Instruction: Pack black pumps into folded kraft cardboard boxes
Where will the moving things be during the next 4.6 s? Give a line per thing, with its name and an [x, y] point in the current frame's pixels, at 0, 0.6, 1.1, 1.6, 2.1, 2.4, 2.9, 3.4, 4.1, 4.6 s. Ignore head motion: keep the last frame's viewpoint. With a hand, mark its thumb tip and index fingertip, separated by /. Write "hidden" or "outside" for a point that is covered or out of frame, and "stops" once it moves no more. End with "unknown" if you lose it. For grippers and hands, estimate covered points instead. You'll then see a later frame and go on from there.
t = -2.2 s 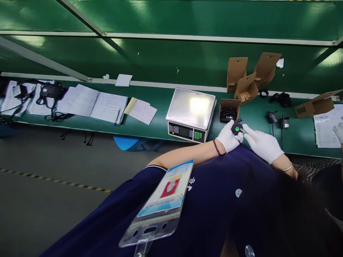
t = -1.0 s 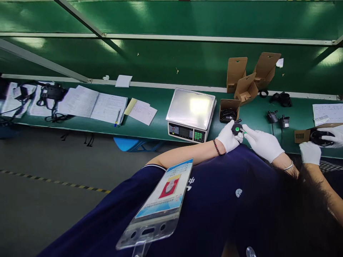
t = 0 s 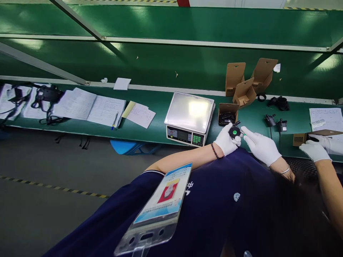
black pump with cord: [234, 132] [235, 133] [236, 133] [241, 130] [255, 131] [258, 133] [245, 138] [235, 133] [229, 147] [220, 114]
green utility knife: [242, 135] [243, 138] [244, 138] [265, 131] [279, 123] [275, 123] [269, 124] [258, 134] hidden hidden
left hand: [233, 123]/[237, 130] [239, 124]/[239, 131] [240, 125]/[240, 132] [238, 125]/[249, 132] [258, 145]/[251, 118] [256, 156]/[250, 122] [254, 145]/[251, 134] [228, 118]/[250, 130] [240, 164]/[237, 135] [230, 119]/[226, 104]
right hand: [246, 138]/[243, 129] [246, 141]/[241, 131] [247, 140]/[241, 130] [260, 125]/[256, 122] [270, 121]/[264, 125] [269, 122]/[266, 134] [265, 129]/[259, 126] [260, 123]/[256, 119] unknown

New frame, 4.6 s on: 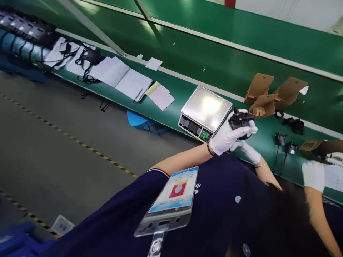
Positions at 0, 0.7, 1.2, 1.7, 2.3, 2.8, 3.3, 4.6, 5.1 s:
black pump with cord: [241, 122] [284, 106] [280, 154] [318, 126] [282, 103] [269, 114] [254, 128] [269, 143] [268, 142]
left hand: [251, 131]/[248, 115] [299, 116]/[299, 108] [282, 185]/[312, 146] [342, 176]/outside [297, 121]/[307, 103] [278, 124]/[288, 114] [257, 134]/[263, 129] [274, 161]/[282, 127] [272, 159]/[276, 136]
right hand: [238, 145]/[238, 147] [248, 157]/[243, 155] [308, 155]/[304, 138] [253, 158]/[256, 150] [269, 146]/[264, 147] [266, 145]/[267, 143] [277, 140]/[273, 135] unknown

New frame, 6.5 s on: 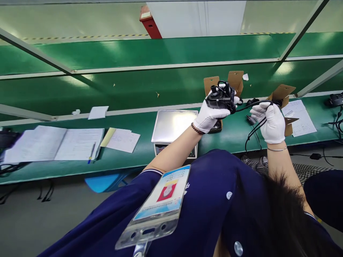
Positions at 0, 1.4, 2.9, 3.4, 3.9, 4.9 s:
black pump with cord: [220, 98] [217, 106] [236, 140] [241, 138] [243, 132] [238, 126]
kraft cardboard box: [211, 84] [211, 84] [211, 84] [211, 84] [212, 85] [237, 124]
left hand: [233, 113]/[231, 90] [228, 119]/[221, 97] [243, 147]/[236, 130] [239, 120]/[237, 117] [208, 99]/[207, 99] [232, 136]/[231, 136]
right hand: [271, 106]/[262, 106] [241, 136]/[240, 134] unknown

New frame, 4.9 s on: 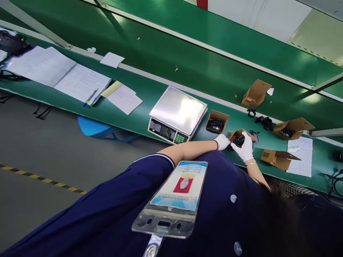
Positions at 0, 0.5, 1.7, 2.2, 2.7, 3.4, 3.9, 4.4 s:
black pump with cord: [238, 140] [234, 138] [236, 143] [235, 143] [236, 140] [236, 134] [236, 114] [234, 116]
black pump with cord: [255, 136] [255, 136] [255, 136] [255, 136] [255, 136] [255, 136] [254, 142] [252, 148]
kraft cardboard box: [239, 138] [240, 138] [243, 140] [241, 140] [241, 139] [242, 132] [238, 110] [237, 111]
left hand: [228, 146]/[228, 145] [225, 147]/[228, 143] [228, 149]/[234, 147] [239, 151]/[241, 144] [225, 150]/[231, 147] unknown
right hand: [233, 144]/[243, 132] [229, 141]/[239, 132] [237, 146]/[235, 132] [234, 143]/[237, 141] [233, 151]/[237, 141] [236, 137]/[238, 132] [252, 128]/[260, 126] [257, 145]/[248, 147]

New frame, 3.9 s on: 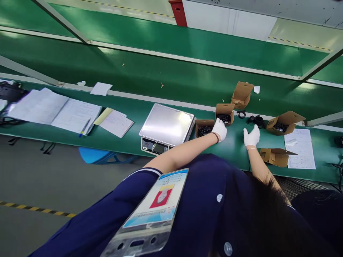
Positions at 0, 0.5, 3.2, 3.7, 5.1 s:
black pump with cord: [248, 143] [247, 149] [215, 153] [216, 135] [159, 109]
left hand: [226, 135]/[225, 131] [234, 147]/[233, 147] [214, 140]/[232, 151] [205, 125]/[223, 127] [148, 101]/[149, 100]
right hand: [244, 130]/[252, 126] [251, 146]/[243, 150] unknown

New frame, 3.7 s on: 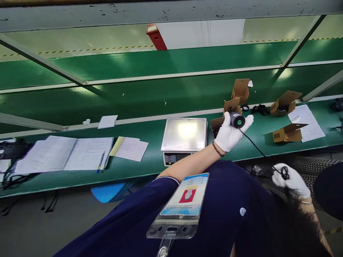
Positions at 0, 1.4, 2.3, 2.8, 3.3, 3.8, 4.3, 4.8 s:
black pump with cord: [238, 121] [203, 98] [226, 126] [220, 122] [227, 122] [227, 122] [226, 120] [224, 119]
green utility knife: hidden outside outside [242, 124] [244, 125] [243, 125] [245, 118] [252, 103]
left hand: [226, 114]/[241, 112] [190, 97]/[196, 92] [215, 119]/[226, 116] [215, 119]/[211, 115] [224, 121]/[216, 113] [227, 121]/[216, 113] [223, 119]/[217, 113] [216, 116]/[217, 114]
right hand: [281, 181]/[270, 168] [255, 144]/[248, 153] outside [243, 132]/[234, 121] [244, 132]/[233, 122] [244, 130]/[233, 122] [243, 127]/[235, 115] [247, 112]/[243, 98]

